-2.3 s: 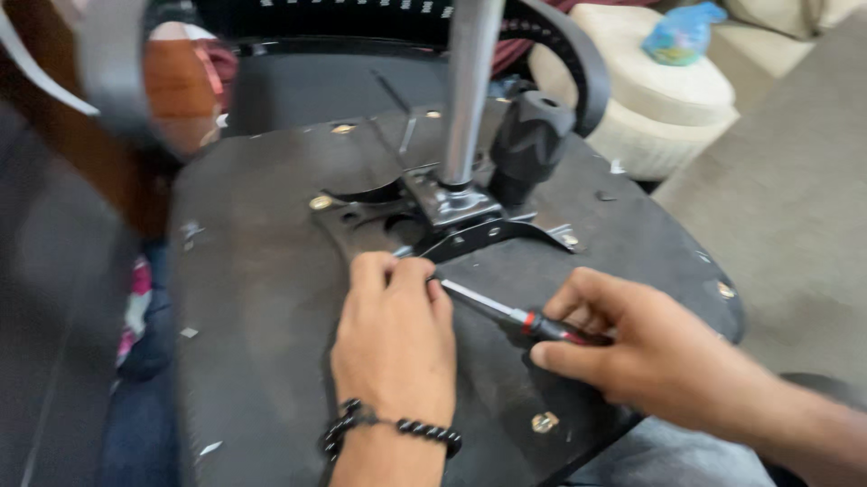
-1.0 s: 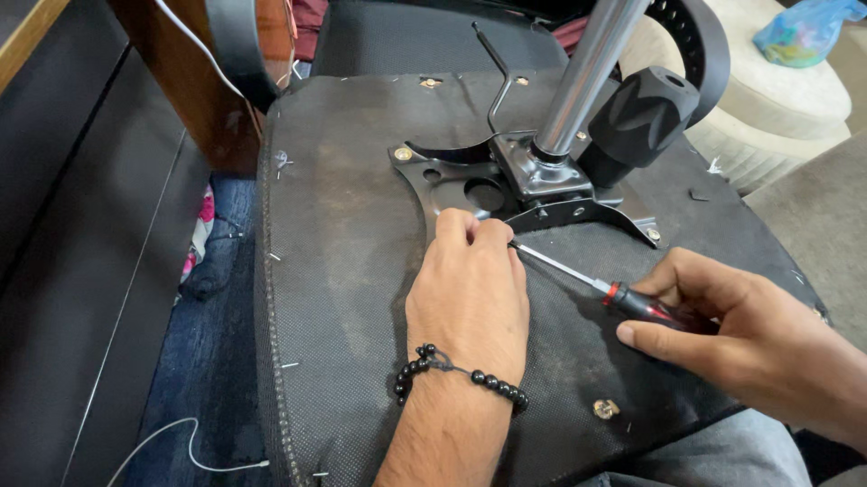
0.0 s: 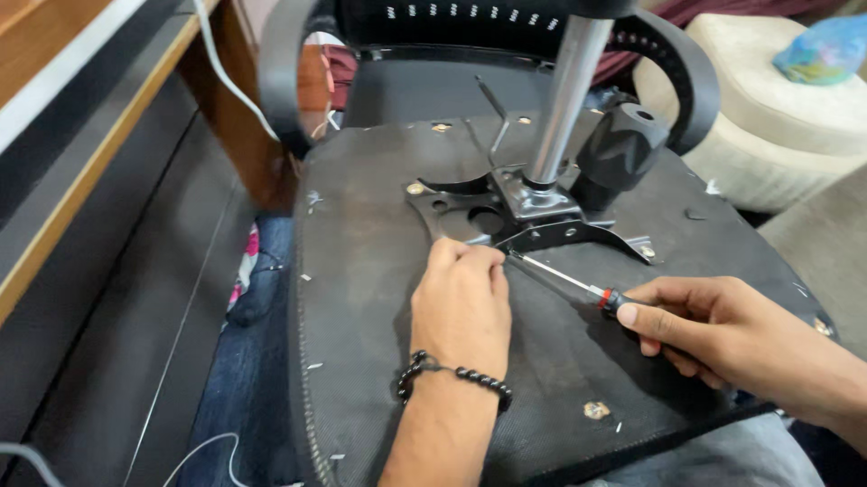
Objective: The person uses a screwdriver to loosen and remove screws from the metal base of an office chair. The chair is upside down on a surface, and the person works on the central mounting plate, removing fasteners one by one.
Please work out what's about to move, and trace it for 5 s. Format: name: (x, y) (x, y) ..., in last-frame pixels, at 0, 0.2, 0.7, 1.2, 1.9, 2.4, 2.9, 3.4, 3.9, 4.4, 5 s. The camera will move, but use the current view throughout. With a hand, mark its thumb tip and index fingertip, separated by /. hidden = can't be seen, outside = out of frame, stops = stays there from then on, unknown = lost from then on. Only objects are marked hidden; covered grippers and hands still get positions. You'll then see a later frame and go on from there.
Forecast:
red and black screwdriver: (614, 303) (630, 302) (643, 246) (659, 221) (716, 277) (678, 308) (665, 310) (663, 311) (651, 313) stops
left hand: (497, 264)/(497, 254) (490, 272)/(478, 270) (471, 284)/(461, 255) (487, 256)/(494, 242) (585, 248)/(594, 276) (580, 245)/(606, 266) (582, 233)/(606, 264) (588, 228)/(612, 269) (587, 229)/(603, 257) stops
right hand: (621, 312)/(629, 326) (646, 320)/(639, 320) (691, 294)/(673, 245) (754, 215)/(707, 219) (808, 302)/(777, 279) (747, 339)/(724, 311) (730, 339)/(667, 341) (714, 313)/(680, 340) (681, 317)/(655, 351) (686, 329)/(670, 367) (672, 304)/(635, 341)

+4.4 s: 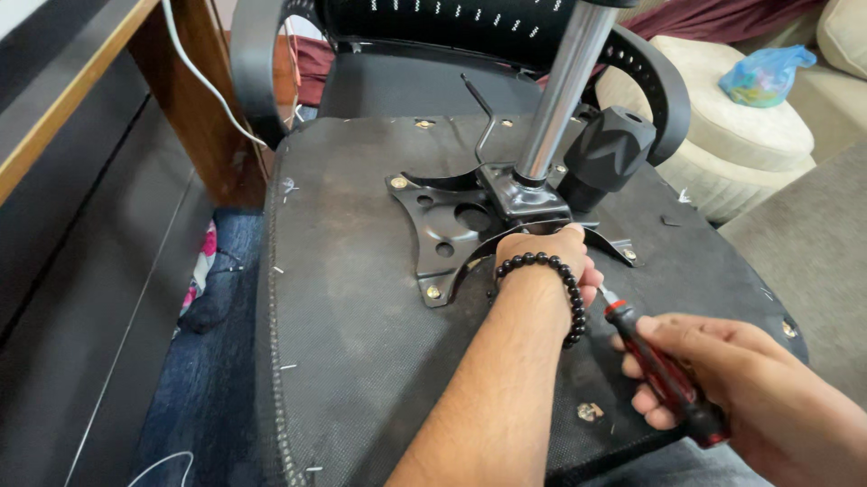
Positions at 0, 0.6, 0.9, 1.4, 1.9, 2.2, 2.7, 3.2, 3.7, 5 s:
red and black screwdriver: (626, 322) (633, 319) (630, 313) (635, 309) (641, 312) (634, 312) stops
left hand: (576, 228)/(586, 257) (574, 230)/(592, 257) (570, 225)/(587, 250) (569, 223)/(590, 268) (574, 219)/(582, 267) (572, 216)/(576, 263) (570, 224)/(581, 271) (569, 218)/(569, 261) (571, 222)/(583, 272) (576, 217)/(590, 266)
right hand: (665, 334)/(649, 371) (656, 308)/(620, 344) (655, 309)/(629, 342) (661, 304)/(636, 349) (666, 305)/(639, 341) (642, 319)/(639, 349) (644, 320)/(634, 350) (638, 324)/(628, 350) (639, 303)/(616, 343) (658, 308)/(621, 333)

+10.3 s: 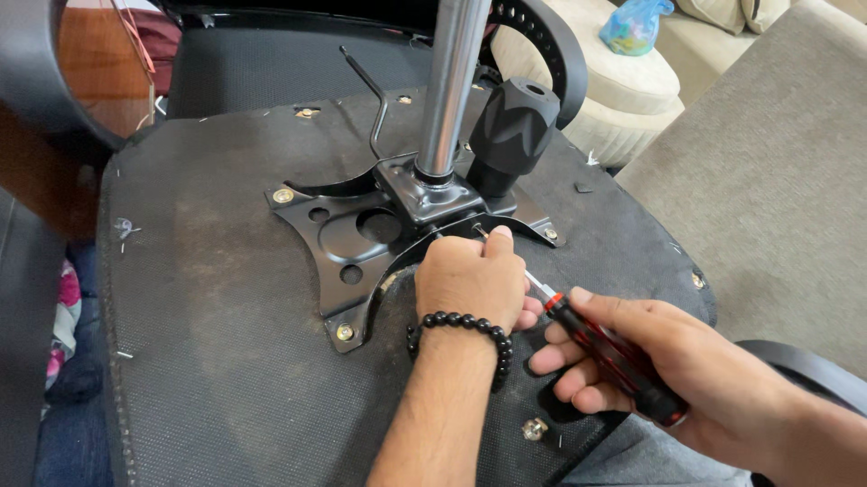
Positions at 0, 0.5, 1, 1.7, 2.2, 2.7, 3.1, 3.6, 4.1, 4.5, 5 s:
left hand: (502, 221)/(524, 279) (503, 221)/(524, 277) (507, 224)/(521, 285) (505, 225)/(517, 274) (505, 218)/(519, 277) (514, 230)/(518, 280) (513, 232)/(507, 276) (514, 236)/(516, 283) (514, 244)/(519, 289) (513, 246)/(519, 302) (512, 237)/(516, 286)

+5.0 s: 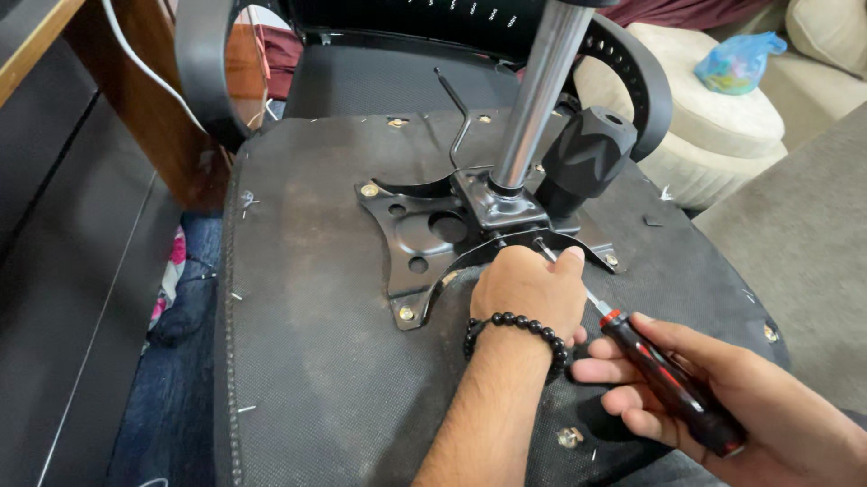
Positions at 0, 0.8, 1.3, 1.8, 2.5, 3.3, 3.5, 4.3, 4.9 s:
left hand: (572, 253)/(570, 301) (576, 248)/(568, 299) (579, 253)/(570, 306) (584, 257)/(571, 304) (584, 256)/(577, 302) (574, 251)/(570, 304) (578, 254)/(554, 285) (564, 249)/(550, 284) (558, 247)/(564, 294)
right hand: (648, 322)/(604, 345) (636, 332)/(614, 351) (628, 333)/(608, 352) (634, 330)/(607, 346) (648, 317)/(614, 351) (642, 323)/(614, 346) (632, 324)/(614, 350) (640, 320)/(600, 367) (640, 310)/(609, 353)

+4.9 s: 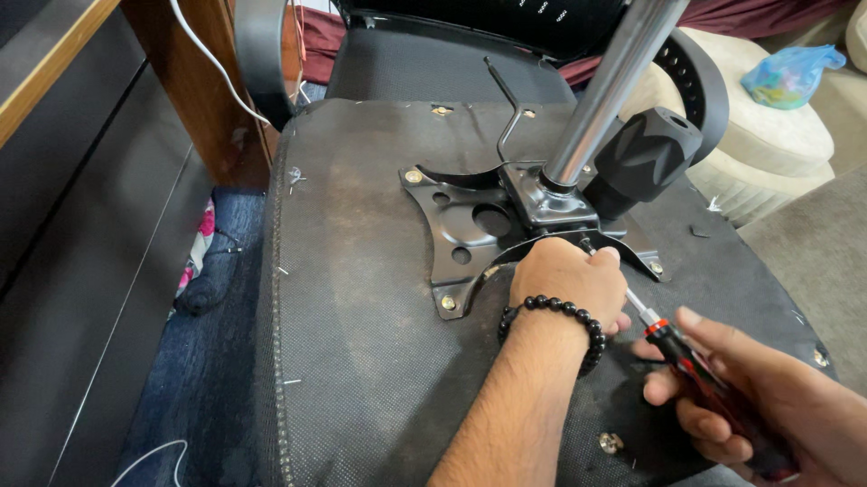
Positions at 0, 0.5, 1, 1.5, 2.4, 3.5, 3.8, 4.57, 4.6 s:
red and black screwdriver: (667, 340) (662, 345) (683, 334) (678, 339) (664, 346) (659, 338) (658, 341) (674, 269) (671, 267)
left hand: (609, 249)/(611, 298) (606, 244)/(597, 272) (598, 276)/(596, 255) (608, 251)/(597, 259) (627, 256)/(606, 290) (624, 249)/(601, 278) (622, 255)/(600, 281) (525, 269)/(508, 295) (509, 273)/(488, 283)
right hand: (687, 319)/(650, 363) (687, 317)/(638, 369) (700, 312)/(672, 359) (696, 312)/(664, 360) (687, 330)/(663, 388) (690, 334)/(654, 375) (680, 325)/(637, 374) (792, 262)/(785, 221) (791, 247)/(783, 206)

